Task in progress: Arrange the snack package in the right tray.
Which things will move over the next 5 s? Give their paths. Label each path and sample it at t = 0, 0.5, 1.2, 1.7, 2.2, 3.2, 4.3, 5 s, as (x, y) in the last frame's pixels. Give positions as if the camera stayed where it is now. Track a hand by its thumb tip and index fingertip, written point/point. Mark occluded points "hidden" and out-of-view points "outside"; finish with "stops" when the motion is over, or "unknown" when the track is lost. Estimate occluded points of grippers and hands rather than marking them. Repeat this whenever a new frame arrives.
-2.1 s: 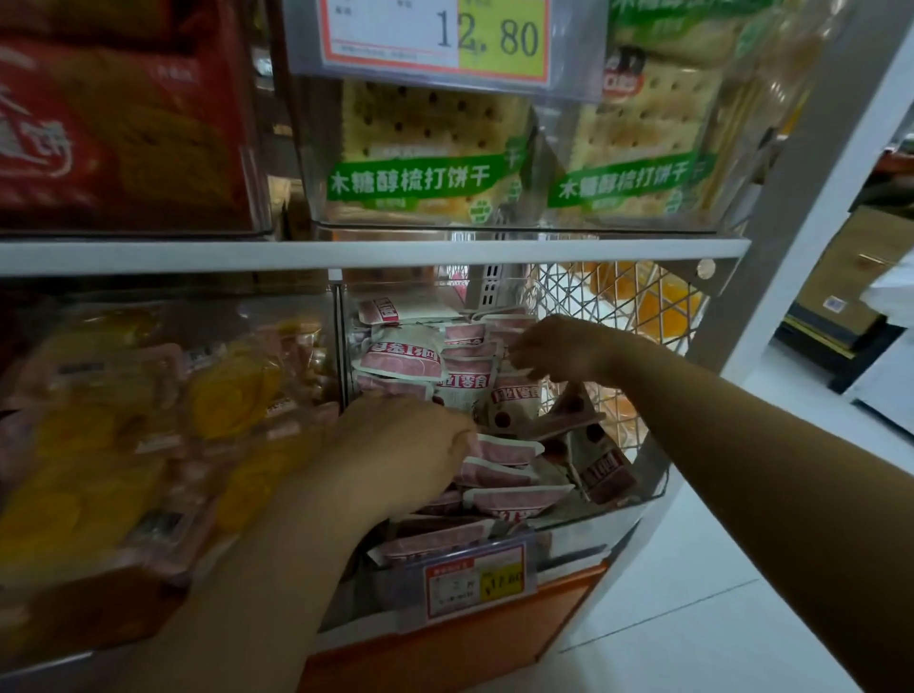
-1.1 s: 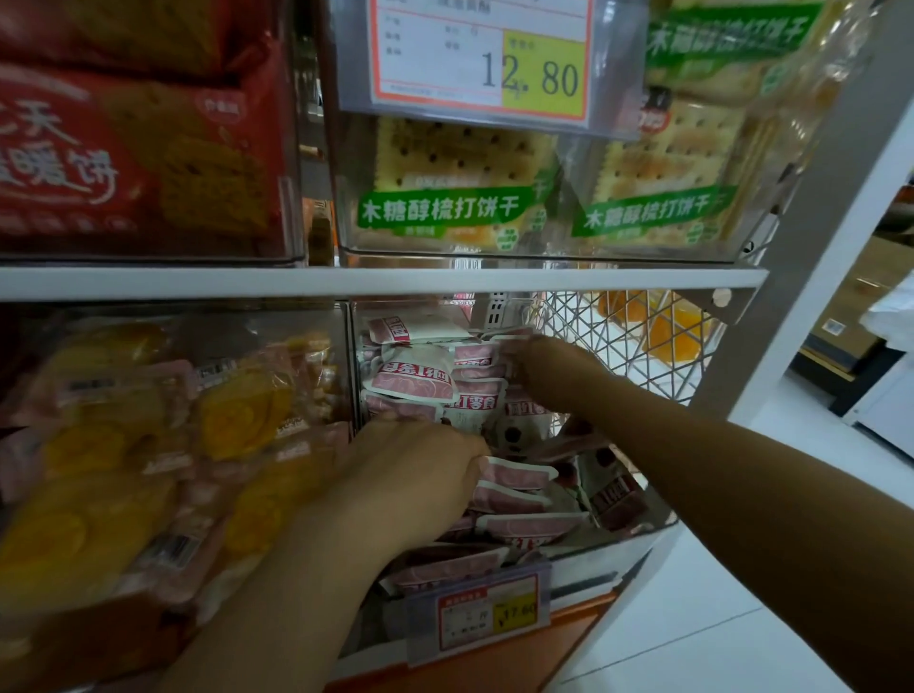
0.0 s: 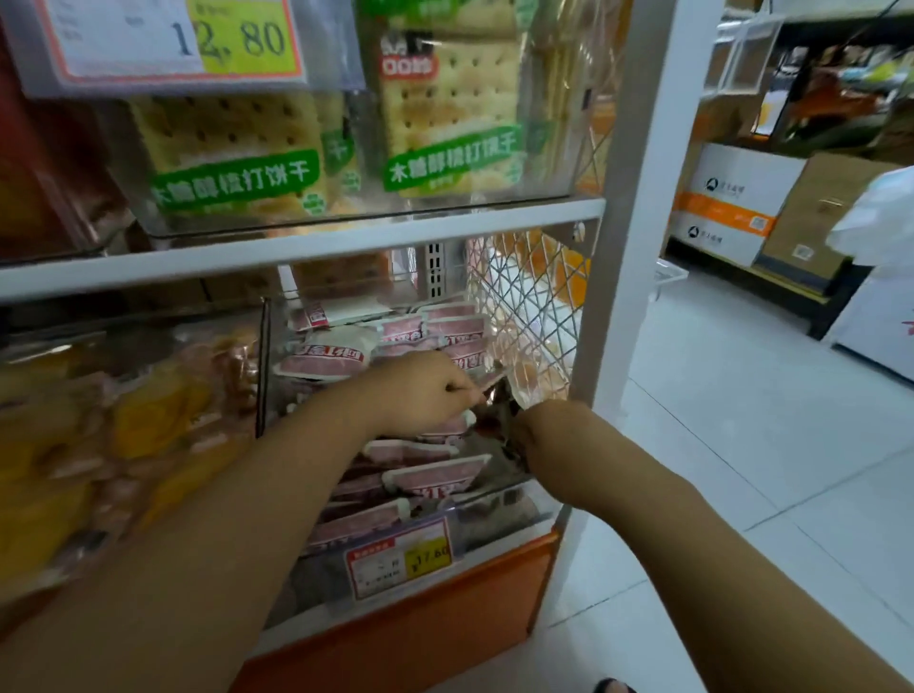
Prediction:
pink and white snack packet: (486, 389) (465, 367) (446, 381) (410, 388) (474, 332) (455, 365) hidden hidden
pink and white snack packet: (508, 429) (519, 394) (494, 329) (433, 319) (476, 310) (447, 348) hidden hidden
pink and white snack packet: hidden hidden hidden hidden hidden (446, 424) (512, 399) (647, 381)
left hand: (477, 393)/(478, 403) (464, 355)/(469, 349) (382, 367)/(412, 341) (401, 390)/(380, 336) (362, 408)/(369, 359) (375, 419)/(392, 381) (503, 351)/(501, 361) (546, 406)/(557, 405)
right hand: (528, 437)/(521, 446) (543, 397)/(520, 387) (526, 377)/(527, 367) (451, 393)/(505, 290) (481, 329)/(481, 270) (471, 365)/(441, 325) (593, 424)/(569, 404) (708, 388)/(660, 372)

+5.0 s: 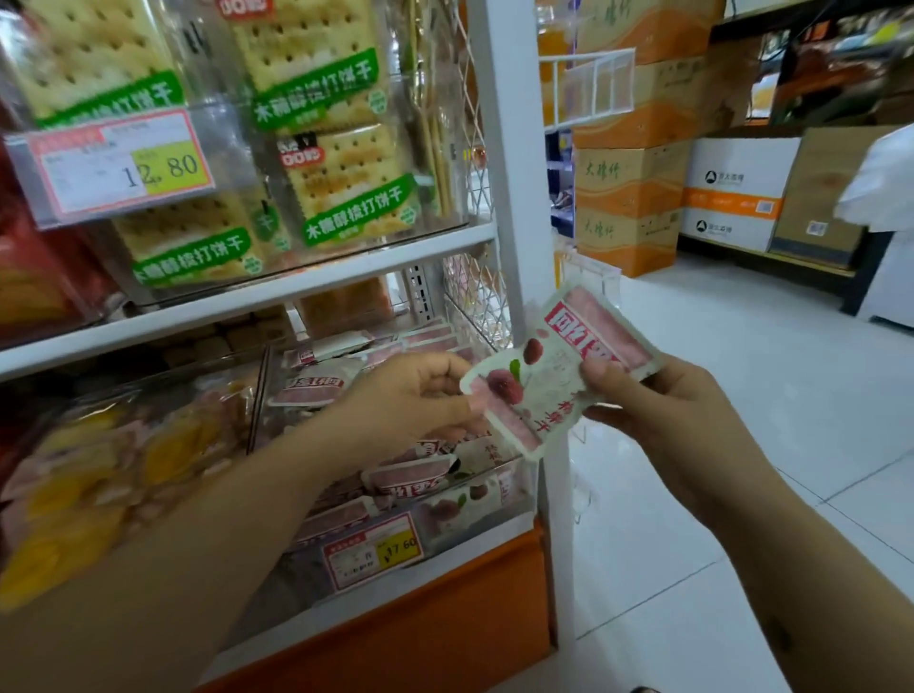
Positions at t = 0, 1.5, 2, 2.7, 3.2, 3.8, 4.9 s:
pink and white snack packet: (560, 369) (592, 394) (581, 398) (588, 400) (573, 406) (458, 396) hidden
pink and white snack packet: (483, 451) (470, 410) (468, 432) hidden hidden hidden hidden
pink and white snack packet: (466, 502) (466, 502) (466, 502) (464, 498) (470, 419) hidden hidden
left hand: (479, 402)/(486, 399) (479, 401)/(486, 348) (495, 400)/(490, 383) (512, 464)/(502, 462) (447, 380)/(450, 394) (389, 446)/(407, 422) (205, 400)/(226, 389)
right hand: (589, 365)/(563, 358) (597, 352)/(580, 347) (582, 355)/(567, 350) (588, 353)/(571, 348) (569, 359)/(555, 355) (451, 384)/(451, 361) (299, 397)/(298, 343)

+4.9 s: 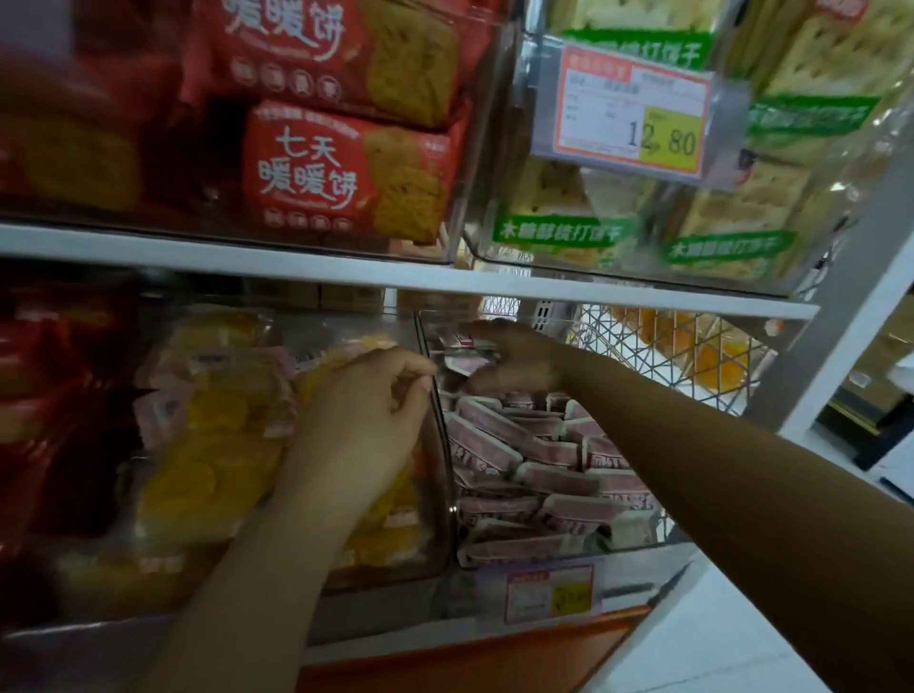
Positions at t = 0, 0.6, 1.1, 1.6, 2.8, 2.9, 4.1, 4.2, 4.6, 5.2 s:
pink and white snack packet: (468, 363) (542, 394) (612, 412) (626, 452) hidden hidden hidden hidden hidden hidden
pink and white snack packet: (460, 339) (512, 363) (704, 462) (692, 479) hidden hidden hidden hidden hidden hidden
left hand: (426, 369)/(444, 363) (526, 411)/(537, 308) (608, 411)/(621, 407) (615, 445)/(637, 444) (570, 482)/(547, 399) (572, 489)/(552, 401) (458, 435)/(473, 405) (460, 433)/(474, 407) (453, 430)/(470, 410) (454, 425)/(468, 400)
right hand: (459, 386)/(457, 326) (589, 412)/(549, 374) (748, 438)/(750, 411) (709, 456)/(686, 431) (621, 495)/(603, 453) (630, 488)/(606, 461) (504, 529)/(469, 496) (486, 507)/(471, 436) (469, 474)/(455, 478) (473, 433)/(480, 429)

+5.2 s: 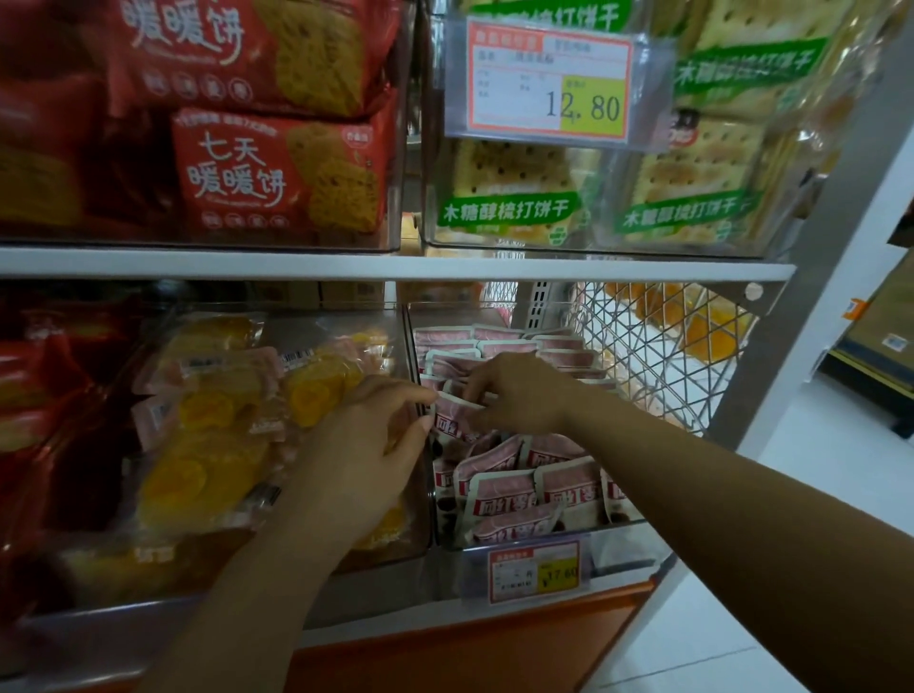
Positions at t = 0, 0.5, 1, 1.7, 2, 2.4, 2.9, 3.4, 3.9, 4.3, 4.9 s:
left hand: (430, 410)/(444, 386) (430, 403)/(441, 380) (450, 393)/(466, 377) (472, 440)/(473, 451) (468, 433)/(474, 449) (472, 414)/(467, 426) (459, 406)/(445, 410) (443, 391)/(457, 406) (478, 390)/(483, 387) (436, 389)/(444, 386) (560, 451)/(562, 425)
right hand: (459, 418)/(468, 415) (465, 433)/(449, 430) (533, 402)/(522, 398) (558, 432)/(541, 442) (548, 418)/(531, 424) (511, 397)/(510, 383) (565, 383)/(524, 376) (556, 404)/(525, 409) (574, 401)/(558, 406) (583, 414)/(595, 441) (618, 457)/(598, 468)

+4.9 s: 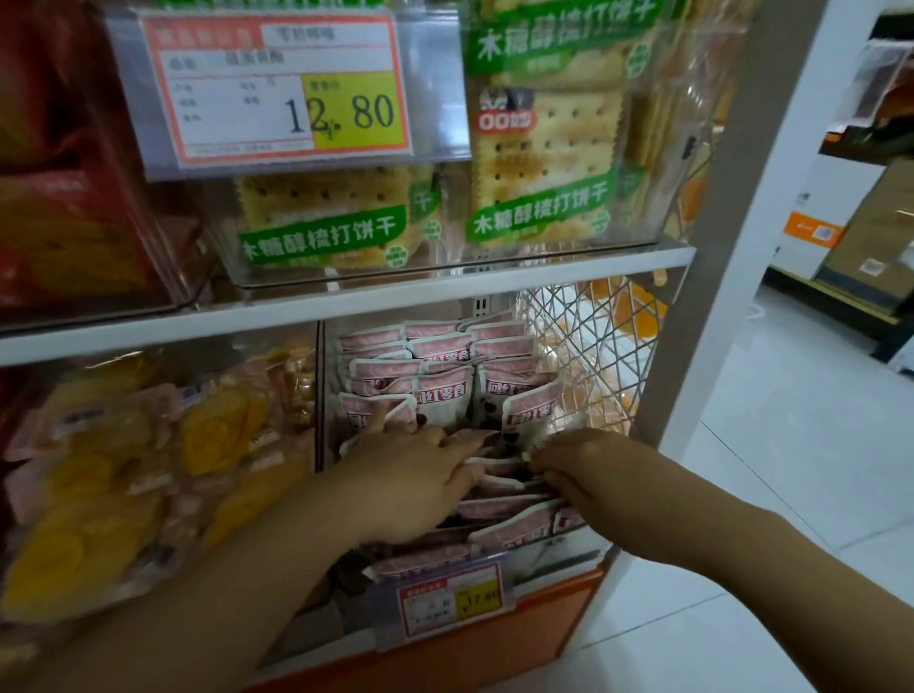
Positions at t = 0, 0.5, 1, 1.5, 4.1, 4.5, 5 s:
pink and white snack packet: (570, 520) (570, 520) (570, 520) (544, 480) hidden (555, 484) (587, 500)
left hand: (481, 461)/(491, 426) (466, 406)/(469, 378) (506, 515)/(478, 422) (455, 549)/(471, 446) (432, 459)/(431, 443) (494, 461)/(503, 446) (529, 448)/(529, 420)
right hand: (539, 463)/(525, 471) (491, 420)/(490, 377) (482, 404)/(484, 357) (537, 493)/(503, 409) (484, 492)/(462, 437) (572, 467)/(549, 446) (585, 472)/(559, 438)

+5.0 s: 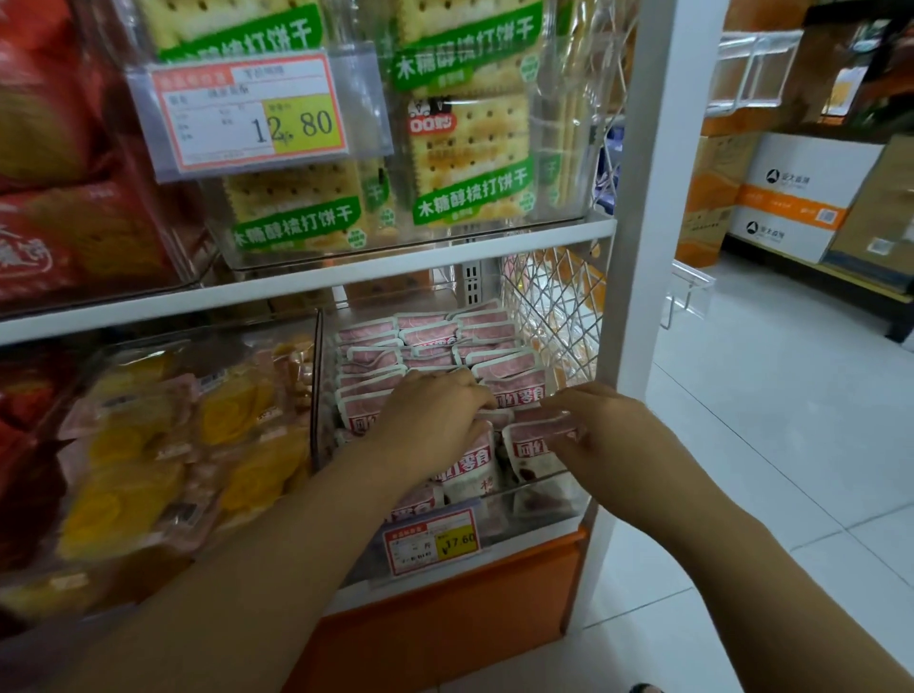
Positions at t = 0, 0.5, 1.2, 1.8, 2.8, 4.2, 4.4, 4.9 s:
pink and white snack packet: (540, 446) (545, 445) (527, 453) (543, 440) (533, 428) (550, 468) (563, 438) (551, 450)
left hand: (501, 414)/(504, 391) (503, 380)/(505, 374) (522, 401)/(515, 410) (545, 463)/(534, 405) (540, 447)/(536, 379) (549, 435)/(521, 438) (565, 403)/(538, 403) (560, 440)/(539, 426)
right hand: (546, 429)/(525, 401) (568, 444)/(537, 406) (547, 448)/(529, 434) (590, 446)/(562, 421) (548, 489)/(521, 437) (569, 488)/(555, 456) (586, 449)/(571, 419) (601, 437)/(601, 430)

